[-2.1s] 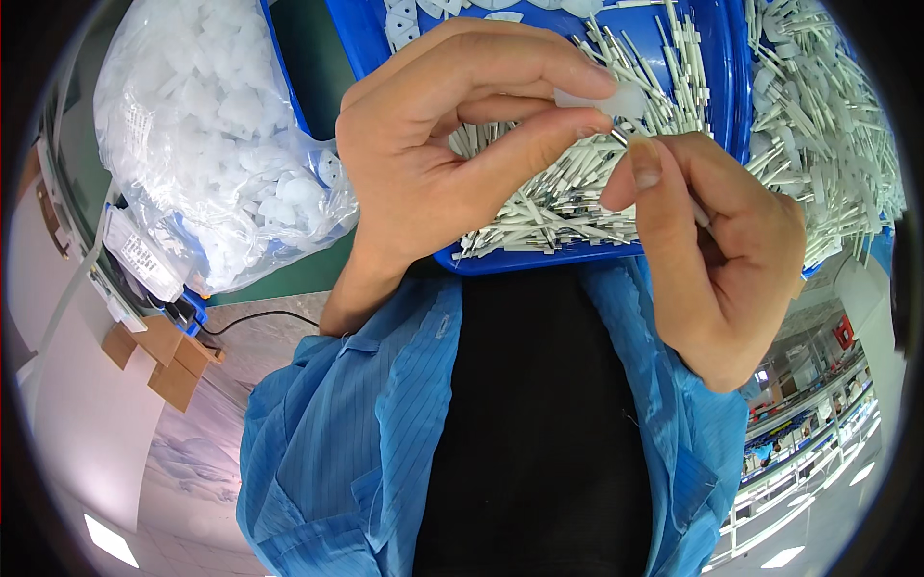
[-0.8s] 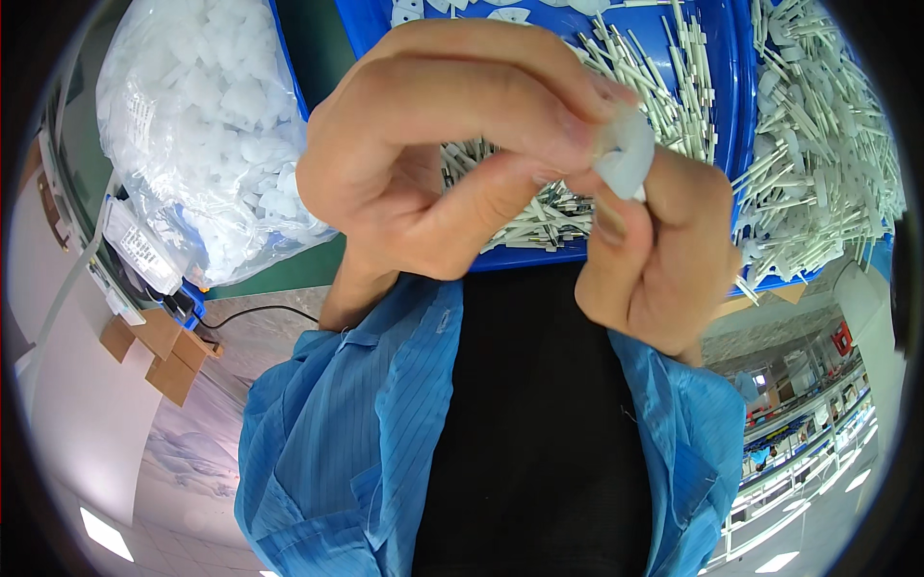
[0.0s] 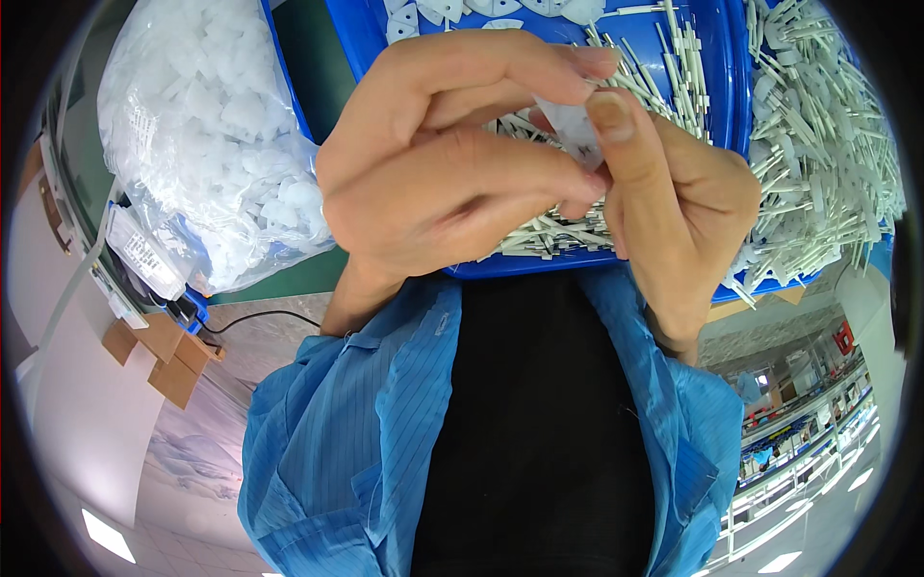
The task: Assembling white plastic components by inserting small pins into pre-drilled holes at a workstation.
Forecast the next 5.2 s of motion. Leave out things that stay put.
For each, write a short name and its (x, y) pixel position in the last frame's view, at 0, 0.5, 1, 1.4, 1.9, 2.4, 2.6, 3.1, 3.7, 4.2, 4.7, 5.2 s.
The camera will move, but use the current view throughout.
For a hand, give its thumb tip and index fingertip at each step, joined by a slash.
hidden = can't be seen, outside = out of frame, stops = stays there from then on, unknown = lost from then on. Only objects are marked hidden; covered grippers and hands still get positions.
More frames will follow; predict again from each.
white semicircular plastic plate: (575, 130) (603, 143) (590, 145) (561, 146) (530, 63) (571, 106) (571, 111) (573, 133) (593, 156) (619, 145) (587, 139) (565, 67)
white pin with metal tip: hidden hidden hidden hidden (550, 194) (555, 206) (577, 204) (535, 228) hidden hidden (559, 234) (545, 177)
white pin with metal tip: hidden hidden hidden hidden (567, 143) (604, 140) (618, 139) (612, 160) hidden hidden (594, 237) (580, 174)
white pin with metal tip: hidden hidden hidden hidden hidden hidden hidden hidden hidden hidden (650, 72) (605, 139)
left hand: (576, 186)/(567, 159) (553, 190)/(594, 124) (546, 184)/(561, 102) (557, 208)/(533, 83) (468, 76)/(482, 29) (524, 133)/(507, 50) (527, 171)/(494, 78) (508, 214)/(471, 96) (522, 198)/(518, 106) (569, 206)/(574, 168) (567, 215)/(548, 100) (500, 74)/(505, 28)
right hand: (605, 109)/(579, 161) (603, 188)/(621, 113) (632, 176)/(616, 125) (634, 101)/(641, 90) (582, 171)/(574, 125) (600, 159)/(585, 163) (601, 159)/(587, 153) (579, 181)/(567, 143) (575, 185)/(586, 152) (607, 203)/(608, 154) (673, 95)/(679, 98) (625, 167)/(628, 120)

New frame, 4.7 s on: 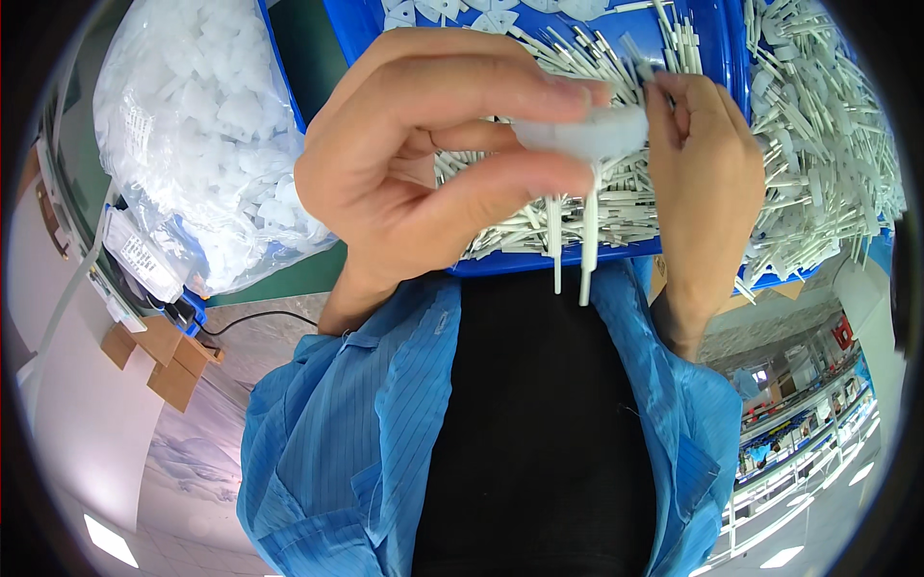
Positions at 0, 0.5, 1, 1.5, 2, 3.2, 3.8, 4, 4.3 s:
white semicircular plastic plate: (583, 134) (561, 64) (579, 100) (579, 116) (547, 69) (569, 78) (577, 126) (580, 133) (587, 167)
white pin with metal tip: (556, 228) (542, 173) (533, 173) (524, 174) (515, 174) (542, 177) hidden hidden hidden
white pin with metal tip: (591, 231) (576, 169) (571, 189) (564, 199) (527, 183) (564, 181) (557, 219) (549, 218) hidden
white pin with metal tip: (645, 69) (601, 135) (624, 140) (643, 194) hidden hidden hidden hidden hidden
white pin with metal tip: hidden hidden hidden (632, 63) (635, 51) (617, 178) (620, 152) (620, 157) hidden
left hand: (564, 210)/(544, 96) (497, 72)/(501, 26) (551, 117)/(541, 47) (563, 127)/(556, 61) (489, 69)/(505, 24) (511, 96)/(492, 46) (539, 157)/(518, 67) (541, 171)/(512, 76) (579, 225)/(598, 122)
right hand: (668, 92)/(674, 94) (621, 163)/(623, 116) (624, 150)/(603, 156) (617, 166)/(612, 165) (658, 88)/(675, 70) (586, 151)/(587, 148) (606, 167)/(574, 157) (592, 157)/(602, 116) (591, 181)/(597, 123)

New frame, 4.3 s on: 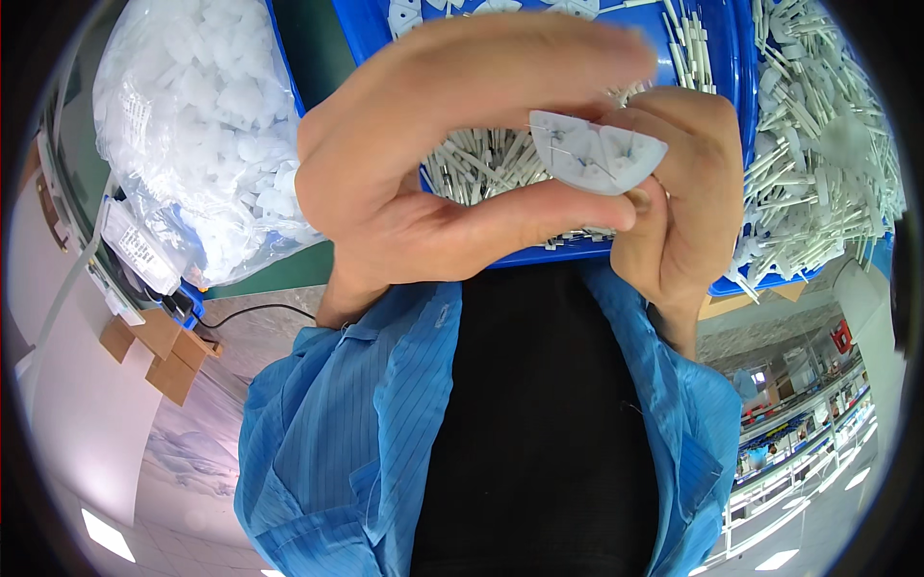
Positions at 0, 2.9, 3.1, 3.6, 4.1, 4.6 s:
white semicircular plastic plate: hidden hidden hidden (575, 17) (580, 17) (531, 47)
white pin with metal tip: hidden hidden hidden (609, 66) (728, 57) (635, 161)
left hand: (586, 215)/(611, 102) (196, 566)/outside (558, 212)/(585, 190) (580, 28)/outside (567, 29)/outside (540, 63)/(528, 7)

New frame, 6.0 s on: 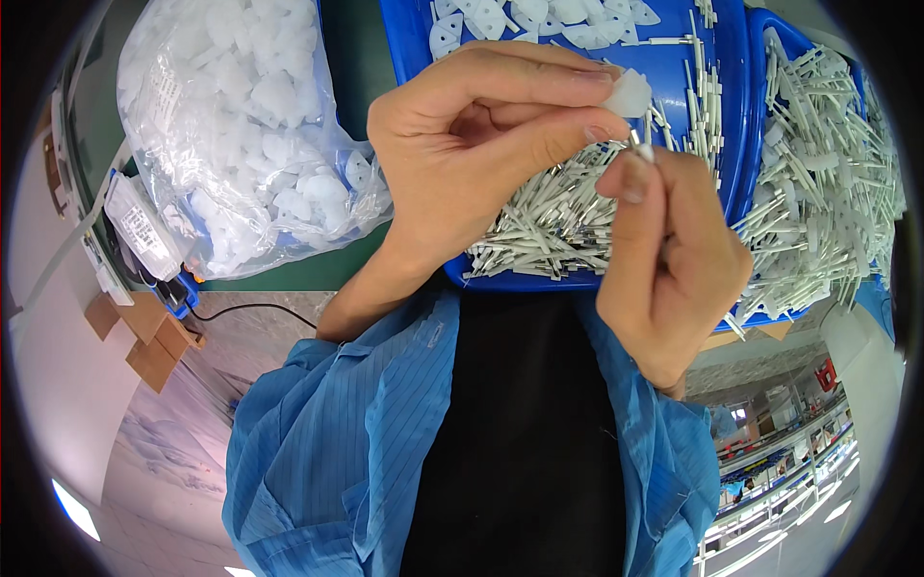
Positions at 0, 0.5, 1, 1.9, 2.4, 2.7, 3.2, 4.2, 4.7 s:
white semicircular plastic plate: (625, 95) (635, 126) (659, 199) (620, 129) (629, 143) (628, 159) (565, 77) (583, 80) (591, 109)
white pin with metal tip: (647, 154) (657, 154) (667, 231) hidden hidden hidden (576, 183) (580, 164) (594, 197)
white pin with metal tip: hidden hidden hidden hidden hidden hidden (631, 101) (611, 117) (627, 131)
left hand: (584, 129)/(584, 82) (583, 129)/(602, 88) (586, 172)/(607, 147) (603, 163)/(612, 95) (607, 201)/(626, 179) (597, 207)/(620, 205) (526, 98)/(528, 33) (567, 116)/(549, 44) (571, 147)/(552, 58)
right hand: (623, 165)/(626, 160) (664, 171)/(629, 173) (628, 214)/(631, 189) (607, 174)/(616, 134) (625, 195)/(626, 144) (641, 146)/(615, 143) (637, 103)/(644, 91) (604, 139)/(598, 151) (625, 144)/(592, 155)

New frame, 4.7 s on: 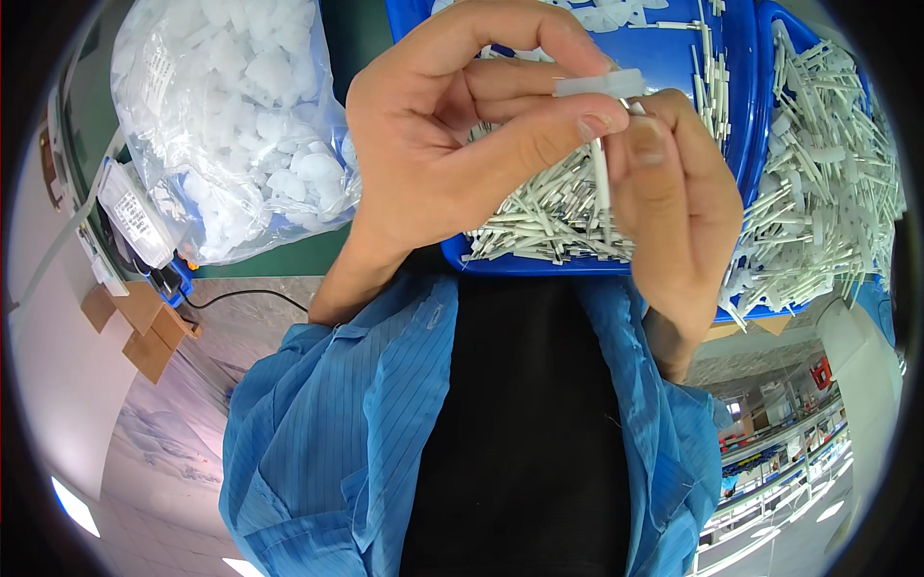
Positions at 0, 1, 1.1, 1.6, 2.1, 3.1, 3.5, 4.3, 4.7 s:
white semicircular plastic plate: (601, 85) (634, 160) (642, 169) (607, 75) (595, 52) (611, 134) (619, 170) (744, 230) hidden
white pin with metal tip: (602, 176) hidden hidden (577, 177) (556, 152) hidden hidden hidden hidden
white pin with metal tip: (637, 111) hidden hidden (616, 179) (591, 150) (588, 216) (581, 244) hidden hidden
left hand: (579, 123)/(560, 33) (574, 212)/(594, 158) (578, 222)/(600, 180) (573, 119)/(578, 48) (553, 62)/(563, 25) (565, 143)/(549, 76) (584, 232)/(591, 142) (640, 193)/(600, 130) (543, 81)/(513, 54)
right hand: (635, 123)/(599, 135) (587, 199)/(607, 158) (594, 203)/(608, 180) (665, 115)/(679, 107) (640, 171)/(639, 131) (612, 192)/(597, 164) (590, 168)/(621, 139) (796, 273)/(768, 212) (889, 308)/(877, 257)

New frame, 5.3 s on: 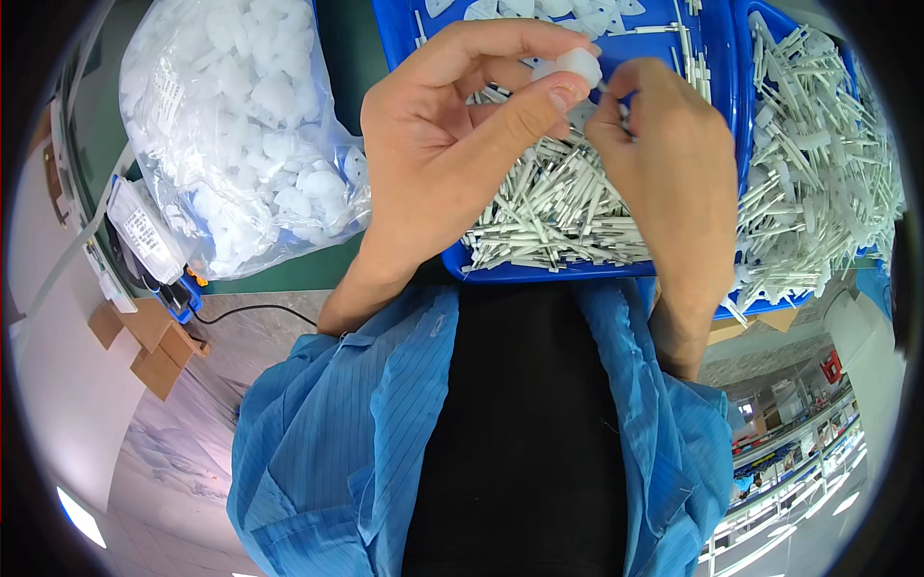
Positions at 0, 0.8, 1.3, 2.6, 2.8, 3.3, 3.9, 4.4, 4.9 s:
white semicircular plastic plate: (572, 68) (598, 79) (620, 117) (606, 160) (590, 164) (499, 93) (563, 69) (586, 92) (590, 94)
white pin with metal tip: (615, 101) (634, 133) (639, 153) hidden hidden (520, 169) (548, 182) (559, 189) (563, 188)
white pin with metal tip: hidden hidden hidden hidden hidden (607, 116) (617, 152) (614, 138) (633, 183)
left hand: (551, 86)/(559, 34) (562, 105)/(568, 50) (570, 145)/(574, 103) (593, 207)/(597, 195) (566, 233)/(601, 193) (438, 150)/(422, 49) (507, 52)/(509, 15) (537, 76)/(526, 27) (544, 100)/(522, 43)
right hand: (627, 102)/(636, 95) (617, 142)/(601, 108) (637, 156)/(611, 160) (623, 180)/(587, 171) (634, 116)/(613, 176) (597, 114)/(609, 104) (634, 176)/(620, 112) (597, 154)/(581, 163) (604, 163)/(590, 156)

